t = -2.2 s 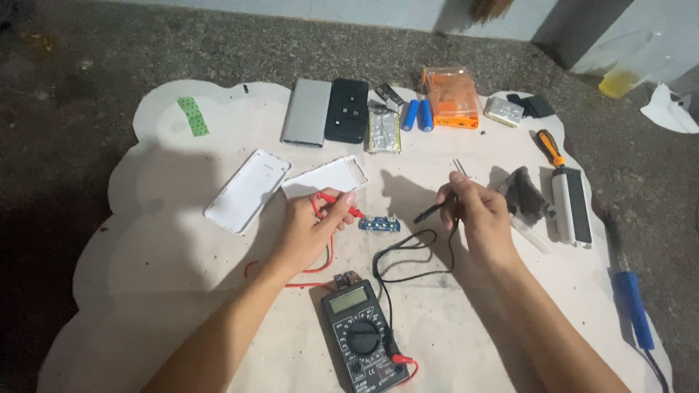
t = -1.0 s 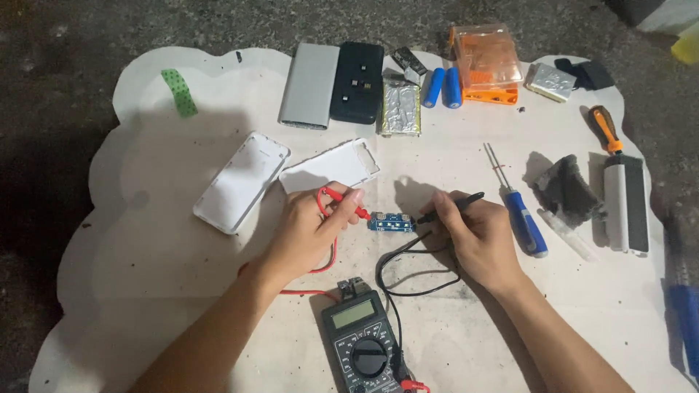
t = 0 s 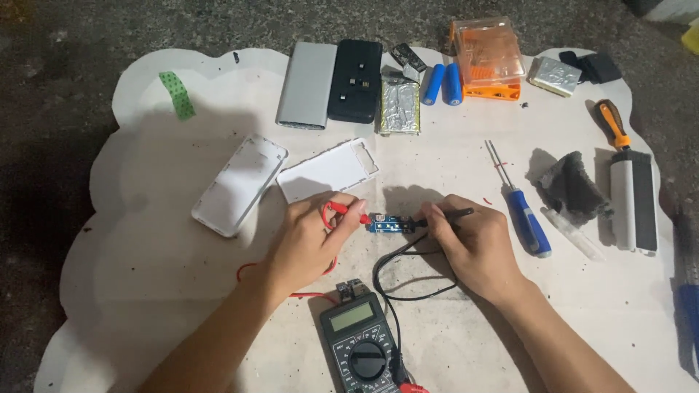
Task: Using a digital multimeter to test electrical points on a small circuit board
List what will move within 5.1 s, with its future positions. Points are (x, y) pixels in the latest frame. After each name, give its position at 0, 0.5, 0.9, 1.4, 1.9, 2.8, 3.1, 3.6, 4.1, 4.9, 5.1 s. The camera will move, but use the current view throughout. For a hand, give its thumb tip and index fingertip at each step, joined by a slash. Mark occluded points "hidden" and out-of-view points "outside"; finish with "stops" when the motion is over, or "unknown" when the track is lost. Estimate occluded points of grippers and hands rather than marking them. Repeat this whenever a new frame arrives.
red multimeter probe: (348, 212) (350, 213) (357, 217) (350, 209) (347, 206) (345, 206) (349, 207) (353, 203) (339, 194) (366, 204) (373, 213)
black multimeter probe: (441, 218) (442, 219) (439, 220) (448, 214) (448, 213) (452, 208) (457, 205) (463, 201) (461, 197) (472, 193) (483, 190)
small blue circuit board: (388, 225) (388, 225) (393, 225) (390, 226) (389, 225) (392, 225) (396, 237) (411, 217) (415, 206) (415, 223) (415, 223)
left hand: (359, 204)/(359, 214) (362, 209)/(357, 217) (374, 215)/(369, 221) (361, 208)/(356, 222) (360, 203)/(355, 221) (357, 201)/(356, 217) (359, 195)/(363, 214) (354, 185)/(371, 204) (343, 181)/(353, 193) (372, 198)/(381, 204) (382, 210)/(388, 216)
right hand: (425, 208)/(435, 242) (424, 208)/(437, 246) (425, 210)/(431, 238) (425, 195)/(438, 243) (419, 203)/(416, 216) (434, 198)/(421, 203) (439, 193)/(424, 198) (465, 183)/(447, 204) (467, 183)/(453, 211) (464, 183)/(449, 195) (456, 187)/(444, 197)

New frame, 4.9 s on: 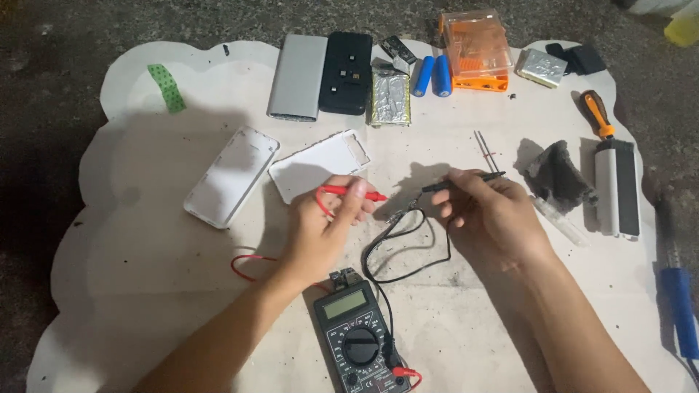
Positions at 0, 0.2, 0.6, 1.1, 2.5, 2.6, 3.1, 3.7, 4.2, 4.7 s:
red multimeter probe: (355, 193) (362, 201) (369, 213) (361, 203) stops
black multimeter probe: (460, 181) (470, 178) (446, 192) (452, 191) (443, 200) stops
left hand: (360, 187)/(370, 193) (371, 199)/(377, 205) (382, 214)/(388, 214) (374, 198)/(376, 200) (372, 202)/(376, 206) stops
right hand: (452, 172)/(438, 184) (444, 176)/(433, 186) (425, 187)/(419, 192) (430, 184)/(424, 198) (415, 200)/(411, 214) (416, 201)/(414, 216) (414, 198)/(412, 211) (415, 201)/(412, 215) (412, 196)/(409, 211) (411, 196)/(405, 204)

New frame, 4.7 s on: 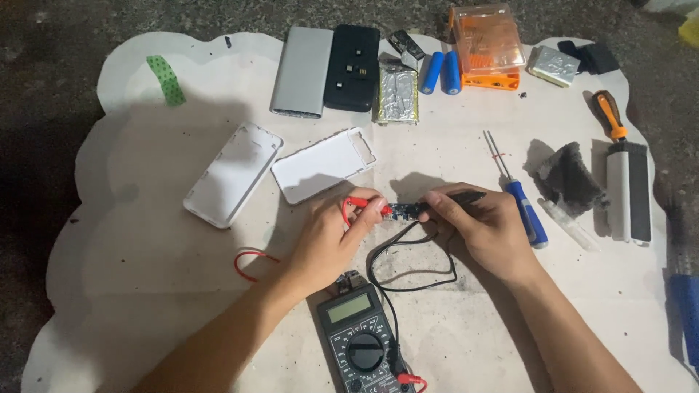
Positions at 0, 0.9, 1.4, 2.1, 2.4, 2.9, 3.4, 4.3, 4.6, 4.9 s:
red multimeter probe: (369, 205) (369, 205) (365, 204) (352, 193) (356, 195) stops
black multimeter probe: (451, 202) (451, 204) (452, 205) (479, 188) (459, 195) stops
left hand: (378, 206)/(384, 207) (379, 204)/(385, 204) (373, 201)/(378, 203) (359, 190)/(368, 199) (364, 196)/(370, 203) (362, 196)/(368, 203) (360, 194)/(366, 199) (367, 197)/(371, 202) stops
right hand: (418, 197)/(412, 205) (417, 200)/(414, 212) (419, 199)/(413, 211) (476, 170)/(466, 188) (441, 182)/(436, 198) (456, 182)/(448, 197) (448, 181)/(445, 198) stops

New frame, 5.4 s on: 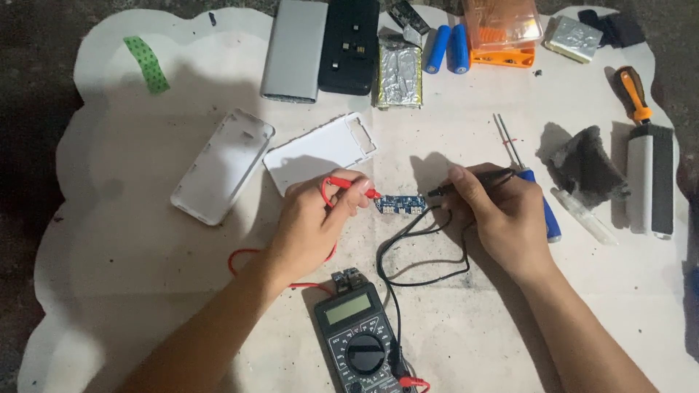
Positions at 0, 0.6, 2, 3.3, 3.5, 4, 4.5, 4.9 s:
red multimeter probe: (355, 188) (354, 187) (354, 190) (359, 197) (353, 193) (356, 197) (368, 213) (372, 216)
black multimeter probe: (469, 183) (468, 181) (469, 185) (458, 188) (463, 187) (462, 190) (454, 195) (449, 198)
left hand: (362, 184)/(367, 188) (365, 185)/(369, 187) (364, 189)/(369, 191) (370, 195)/(374, 201) (363, 189)/(369, 192) (366, 192)/(370, 200) (384, 213)/(385, 213) (387, 218)/(389, 209)
right hand: (446, 168)/(442, 192) (444, 170)/(439, 192) (449, 173)/(441, 185) (428, 190)/(419, 182) (434, 189)/(426, 187) (442, 181)/(432, 190) (439, 183)/(432, 193) (431, 190)/(429, 197)

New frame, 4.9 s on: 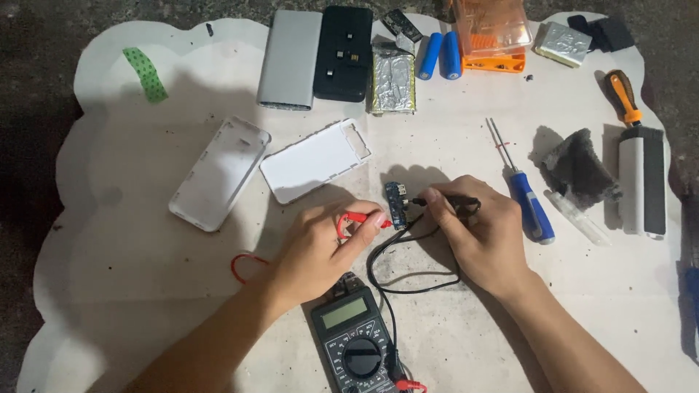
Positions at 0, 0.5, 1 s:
left hand: (383, 221)/(384, 212) (370, 207)/(377, 207) (377, 214)/(379, 204)
right hand: (426, 194)/(424, 201) (428, 188)/(425, 197) (418, 193)/(409, 188)

